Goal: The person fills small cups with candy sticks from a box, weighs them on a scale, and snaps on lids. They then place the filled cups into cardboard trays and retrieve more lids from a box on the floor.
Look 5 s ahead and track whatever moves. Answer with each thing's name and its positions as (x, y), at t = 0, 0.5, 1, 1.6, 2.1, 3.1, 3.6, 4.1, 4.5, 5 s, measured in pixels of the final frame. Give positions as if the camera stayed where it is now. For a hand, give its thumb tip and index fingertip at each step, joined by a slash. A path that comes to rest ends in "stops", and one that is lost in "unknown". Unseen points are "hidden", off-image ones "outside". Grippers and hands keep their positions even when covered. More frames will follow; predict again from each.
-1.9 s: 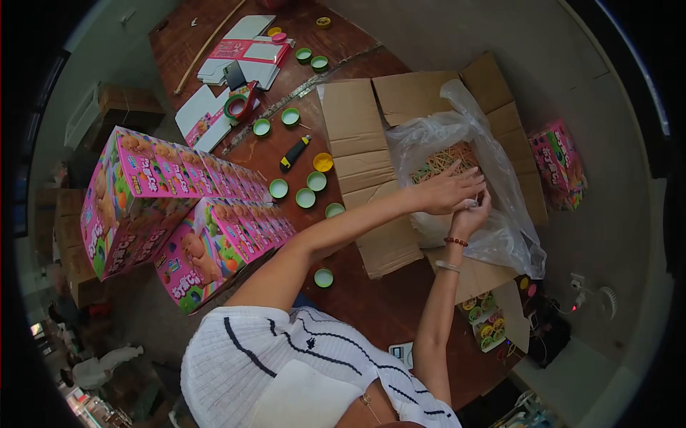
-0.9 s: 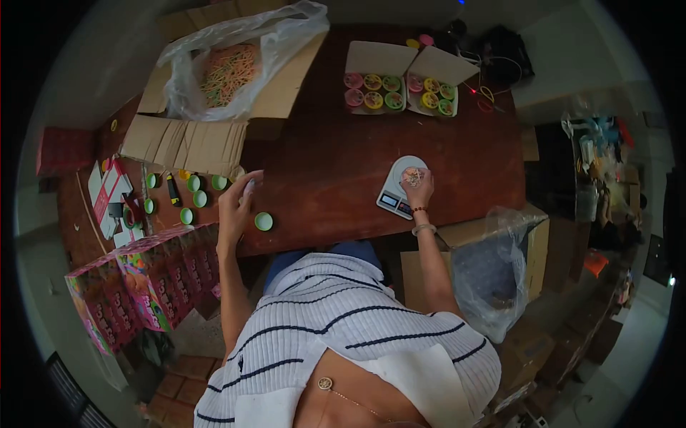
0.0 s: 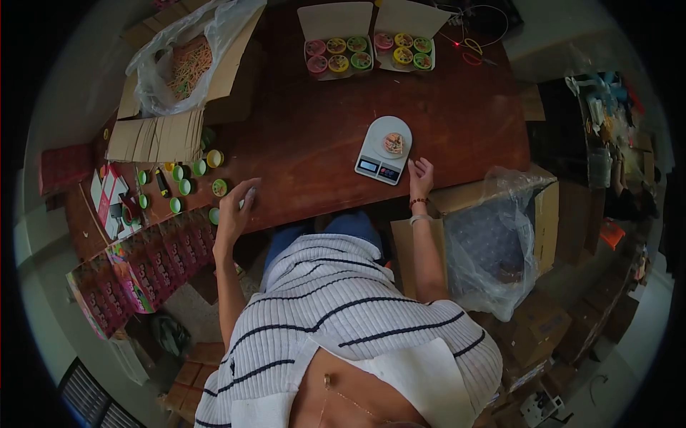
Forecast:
small bunch of candy sticks: hidden hidden hidden (166, 72) (161, 78) (313, 123) (386, 158) (371, 151) (366, 154) (345, 157)
left hand: (252, 191)/(256, 179) (216, 167)/(220, 157) (187, 76)/(189, 71) (169, 75)/(171, 79) (153, 82)/(159, 78) (397, 154)/(393, 146) (387, 158)/(383, 156) (374, 149)/(371, 147) (365, 154)/(363, 153) (341, 155)/(343, 153)
right hand: (409, 161)/(421, 158) (399, 152)/(404, 150) (418, 162)/(419, 161) (400, 159)/(401, 158) (407, 144)/(408, 144) (404, 143)/(404, 136) (411, 150)/(412, 149) (404, 143)/(406, 138) (416, 143)/(417, 139) (420, 178)/(421, 175)

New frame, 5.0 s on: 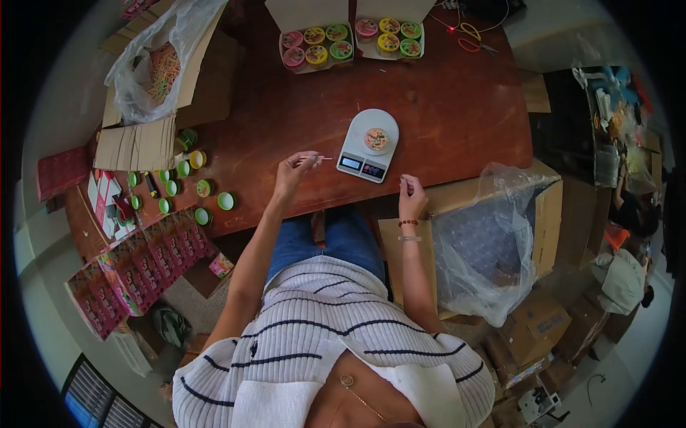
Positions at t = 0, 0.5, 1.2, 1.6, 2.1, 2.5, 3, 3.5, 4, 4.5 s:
small bunch of candy sticks: (318, 158) (369, 135) (361, 138) (359, 137) (354, 140) (350, 141) (345, 143) (325, 150) (278, 129) hidden
left hand: (314, 156)/(317, 153) (366, 136)/(366, 131) (356, 139)/(357, 134) (357, 138)/(355, 133) (364, 144)/(365, 137) (367, 144)/(368, 137) (345, 143)/(344, 138) (318, 148)/(318, 145) (264, 127)/(264, 124) (211, 218)/(211, 212)
right hand: (404, 178)/(405, 174) (390, 152)/(391, 144) (368, 149)/(386, 132) (365, 151)/(382, 134) (365, 151)/(385, 138) (364, 151)/(386, 138) (371, 159)/(395, 145) (389, 204)/(401, 197) (388, 186)/(399, 178) (362, 150)/(376, 129)

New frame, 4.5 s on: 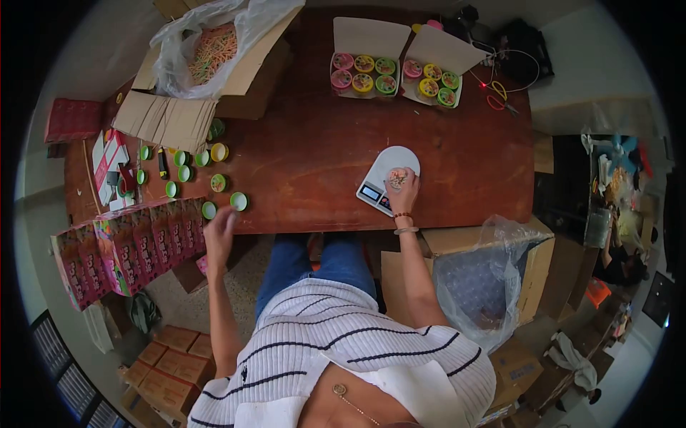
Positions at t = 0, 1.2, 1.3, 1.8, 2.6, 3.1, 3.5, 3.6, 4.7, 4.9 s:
clear cup of candy sticks: (398, 179) (342, 145) (342, 145) (342, 145) (342, 145) hidden hidden hidden hidden hidden
left hand: (233, 215)/(233, 209) (227, 266)/(227, 261) (239, 274)/(240, 269) (294, 322)/(300, 322) (236, 342)/(239, 338) (101, 390)/(99, 384) (73, 361)/(77, 363) (70, 355)/(75, 359) (104, 149)/(99, 140) (115, 136)/(111, 127)
right hand: (386, 184)/(404, 167) (314, 209)/(313, 198) (313, 209)/(308, 199) (269, 223)/(266, 212) (236, 283)/(242, 279) (161, 285)/(162, 280) (196, 306)/(198, 302) (200, 317)/(203, 313) (130, 191)/(127, 176) (135, 186)/(132, 171)

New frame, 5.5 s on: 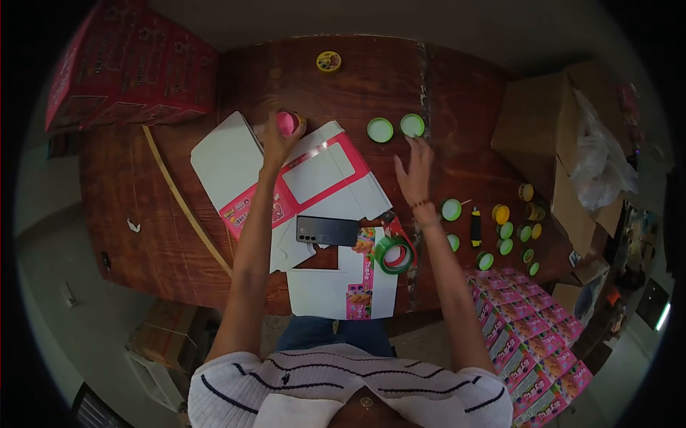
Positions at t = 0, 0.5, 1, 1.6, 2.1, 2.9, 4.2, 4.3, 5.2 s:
pink lid: (285, 124) (296, 173) (318, 177) (391, 278) (440, 318) (414, 332) outside outside (570, 363)
yellow lid: (299, 124) (317, 166) (328, 170) hidden hidden (467, 316) outside outside (571, 360)
stacked yellow lids: (328, 62) (333, 69) (439, 213) (390, 265) (453, 315) (429, 329) outside outside (558, 371)
left hand: (300, 124)/(285, 106) (314, 183)/(300, 155) (328, 183)/(330, 158) (398, 287)/(415, 262) (463, 337)/(486, 312) (462, 325)/(485, 309) outside outside (570, 366)/(577, 356)
right hand: (398, 159)/(408, 137) (326, 81)/(324, 64) (453, 210)/(440, 197) (403, 256)/(391, 243) (456, 305)/(453, 288) (431, 330)/(428, 317) outside outside (567, 368)/(571, 356)

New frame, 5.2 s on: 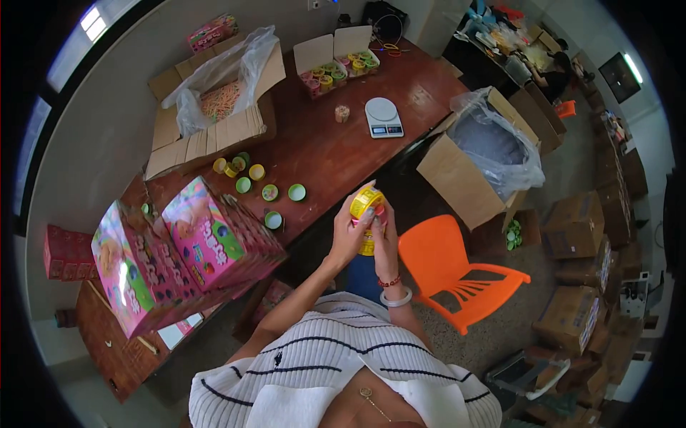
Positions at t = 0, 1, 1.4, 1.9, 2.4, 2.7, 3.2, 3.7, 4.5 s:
pink lid: (378, 208) (350, 27) (309, 26) (313, 40) (317, 53) (317, 53) (317, 53) (317, 53) hidden
yellow lid: (366, 201) (341, 26) (302, 25) (316, 47) (307, 45) (308, 48) (310, 43) (315, 20) hidden
stacked yellow lids: (367, 242) (375, 40) (352, 10) (335, 42) (332, 45) (336, 50) (335, 48) (335, 48) hidden
left hand: (373, 210)/(371, 186) (349, 25)/(342, 22) (309, 25)/(299, 23) (318, 48)/(312, 43) (312, 48)/(303, 43) (316, 53)/(310, 48) (317, 47)/(314, 45) (313, 52)/(311, 52) (284, 213)/(265, 215)
right hand: (375, 218)/(380, 197) (373, 28)/(359, 37) (348, 9)/(346, 9) (333, 46)/(332, 38) (331, 47)/(328, 37) (339, 53)/(335, 48) (339, 42)/(336, 41) (401, 77)/(401, 78) (335, 149)/(331, 147)

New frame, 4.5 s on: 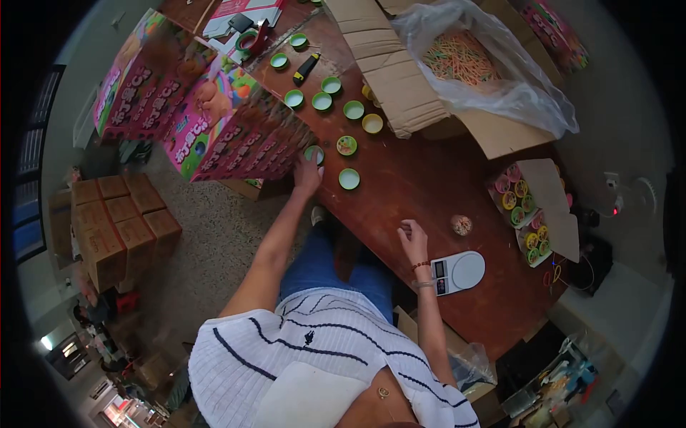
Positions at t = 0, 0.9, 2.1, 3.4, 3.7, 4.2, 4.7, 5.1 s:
left hand: (321, 169)/(315, 148) (273, 212)/(278, 209) (253, 410)/(254, 410) (361, 388)/(366, 387) (366, 388)/(368, 386) (362, 390)/(362, 388) stops
right hand: (400, 228)/(404, 222) (357, 311)/(356, 311) (222, 370)/(220, 366) (370, 380)/(374, 380) (356, 383)/(355, 381) (354, 387)/(356, 384) (353, 397)/(356, 396) (355, 406)/(358, 408)

